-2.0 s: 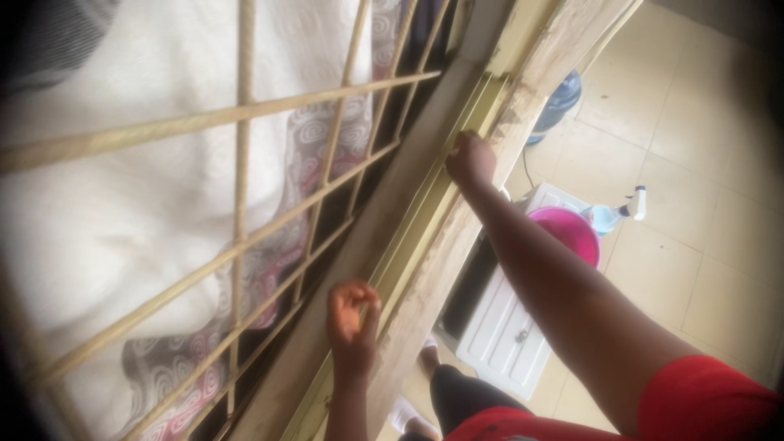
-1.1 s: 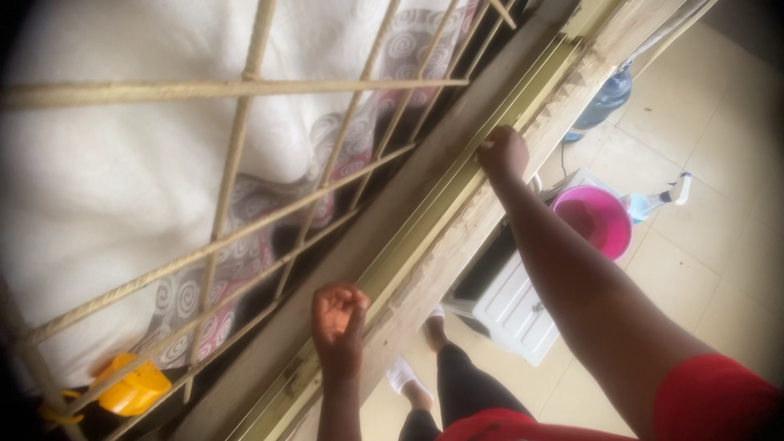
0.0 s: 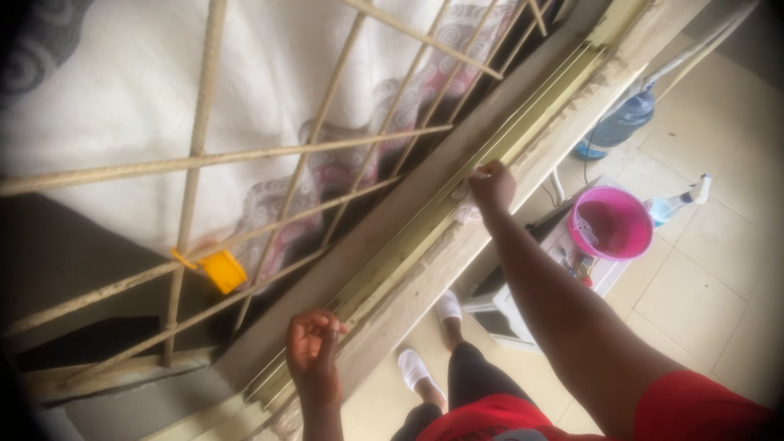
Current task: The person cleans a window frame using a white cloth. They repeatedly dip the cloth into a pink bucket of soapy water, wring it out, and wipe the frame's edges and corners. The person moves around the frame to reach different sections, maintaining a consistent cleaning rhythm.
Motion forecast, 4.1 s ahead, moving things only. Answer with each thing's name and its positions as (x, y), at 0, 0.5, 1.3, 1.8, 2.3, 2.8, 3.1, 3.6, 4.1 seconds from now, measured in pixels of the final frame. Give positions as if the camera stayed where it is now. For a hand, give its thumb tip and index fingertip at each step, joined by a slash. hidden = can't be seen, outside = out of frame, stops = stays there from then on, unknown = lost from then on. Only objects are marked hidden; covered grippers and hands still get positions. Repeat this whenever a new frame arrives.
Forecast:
white cleaning cloth: (466, 202) (472, 198) (472, 202) (443, 210) (390, 261) (362, 293) (392, 263) (401, 256) (387, 267)
left hand: (336, 325)/(327, 324) (331, 332)/(320, 330) (340, 313)/(331, 314) (352, 300)/(343, 301) (352, 331)/(340, 331) (301, 384)/(291, 388) (289, 387)/(279, 392) (306, 351)/(298, 355) (306, 352)/(296, 355)
right hand: (478, 181)/(477, 174) (482, 172)/(485, 167) (468, 175)/(484, 169) (441, 205)/(449, 194) (386, 268)/(394, 268) (372, 288)/(366, 281) (401, 258)/(401, 242) (410, 242)/(416, 231) (406, 244)/(409, 242)

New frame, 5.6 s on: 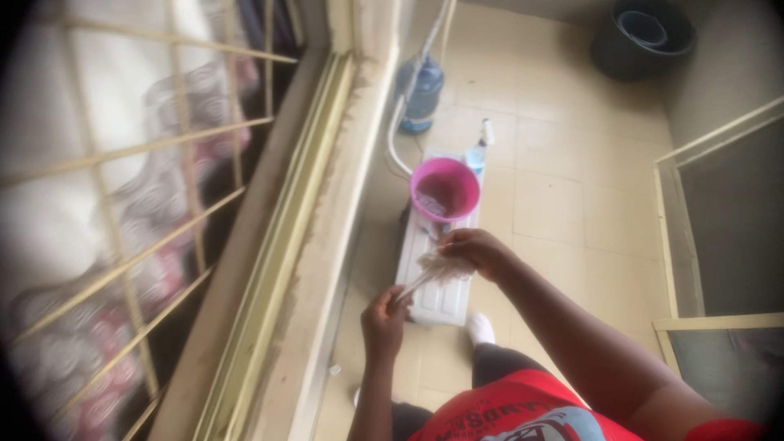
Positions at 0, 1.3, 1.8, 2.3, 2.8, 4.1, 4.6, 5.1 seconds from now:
white cleaning cloth: (439, 267) (462, 172) (455, 180) (453, 175) (469, 187) (471, 171) hidden hidden
left hand: (403, 299)/(404, 288) (449, 174)/(456, 179) (442, 183)/(437, 187) (435, 175)/(449, 182) (457, 169)/(458, 189) (486, 180)/(474, 180) (460, 190)/(455, 193) (459, 189)/(450, 182)
right hand: (444, 247)/(441, 249) (467, 177)/(468, 176) (463, 172)/(465, 170) (453, 172)/(452, 166) (467, 175)/(460, 172) (459, 160)/(453, 156) (448, 155)/(444, 156) (452, 155)/(448, 157)

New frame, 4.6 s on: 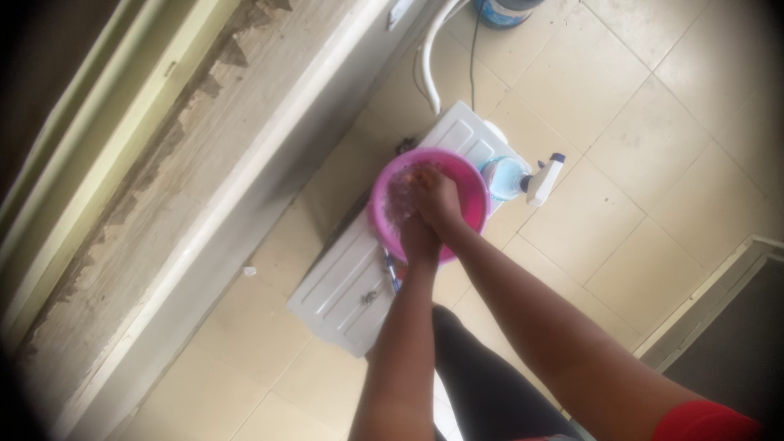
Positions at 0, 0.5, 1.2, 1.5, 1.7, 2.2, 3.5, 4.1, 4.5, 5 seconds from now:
white cleaning cloth: hidden hidden (227, 426) outside outside (40, 381) (42, 257) (63, 241) (72, 233) (94, 230)
left hand: (430, 211)/(424, 209) (427, 212)/(421, 195) (199, 425)/(212, 405) outside outside (27, 393)/(53, 374) (33, 279)/outside (71, 264)/(49, 228) (74, 269)/(49, 227) (76, 250)/(75, 220)
right hand: (416, 177)/(411, 172) (422, 177)/(418, 174) (228, 438)/(229, 385) outside outside (2, 362)/outside (62, 206)/(27, 199) (55, 208)/(33, 207) (80, 196)/(71, 192) (83, 172)/(89, 178)

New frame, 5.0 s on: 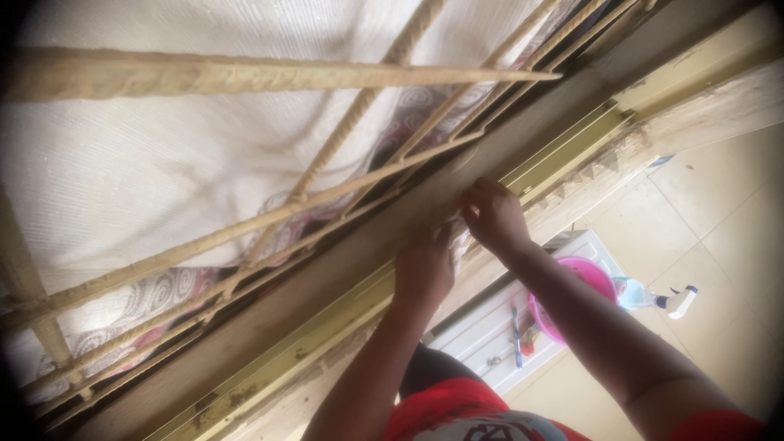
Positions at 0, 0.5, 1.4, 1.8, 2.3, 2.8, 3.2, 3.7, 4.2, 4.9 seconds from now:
white cleaning cloth: (457, 235) (461, 232) (464, 230) (467, 227) (453, 265) (458, 262) (381, 323) (322, 386) (280, 424) (283, 412)
left hand: (448, 245)/(447, 226) (461, 262)/(443, 226) (457, 261)/(451, 227) (452, 256)/(452, 226) (435, 267)/(435, 263) (438, 296)/(443, 285) (359, 359)/(359, 352) (301, 438)/(300, 423) outside outside
right hand: (465, 200)/(462, 204) (471, 212)/(476, 210) (490, 212)/(470, 202) (482, 220)/(477, 199) (459, 231)/(473, 244) (477, 233)/(479, 247) (404, 288)/(410, 297) (342, 352)/(348, 352) (298, 371)/(307, 371) (314, 370)/(299, 352)

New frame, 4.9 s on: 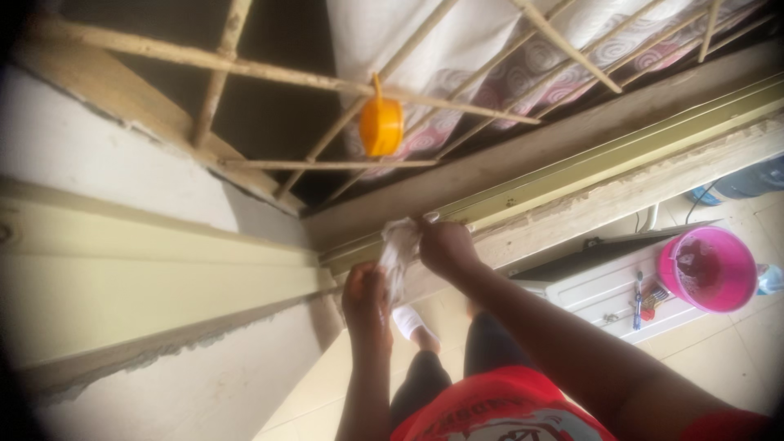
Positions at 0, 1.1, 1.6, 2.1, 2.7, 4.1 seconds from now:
white cleaning cloth: (397, 251) (380, 248) (501, 265) (708, 314) (624, 269) (671, 260)
left hand: (382, 274)/(383, 275) (413, 256)/(413, 252) (541, 300)/(541, 288) (703, 347)/(706, 326) (625, 275)/(625, 264) (657, 245)/(651, 255)
right hand: (424, 232)/(410, 220) (380, 245)/(360, 248) (503, 286)/(474, 277) (667, 304)/(667, 275) (633, 271)/(632, 260) (683, 272)/(689, 263)

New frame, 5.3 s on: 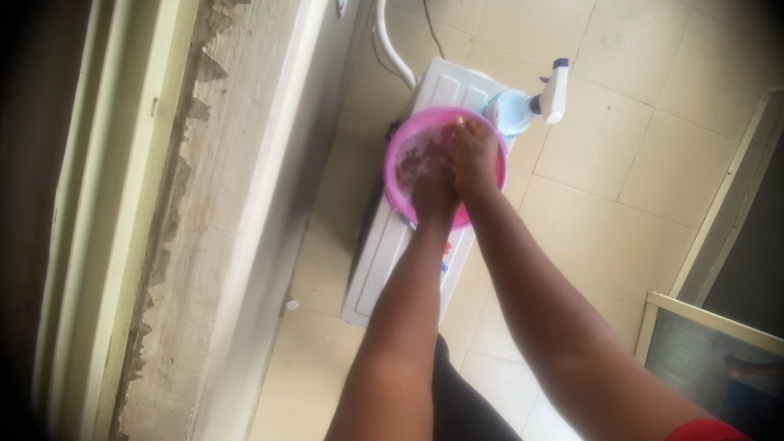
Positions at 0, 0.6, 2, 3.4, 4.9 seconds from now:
white cleaning cloth: hidden (429, 195) (53, 427) (105, 210) (77, 422)
left hand: (447, 172)/(442, 182) (445, 209)/(427, 194) outside outside outside
right hand: (458, 121)/(447, 125) (421, 181)/(422, 172) (9, 436)/(26, 378) (108, 211)/(103, 213) (49, 431)/outside

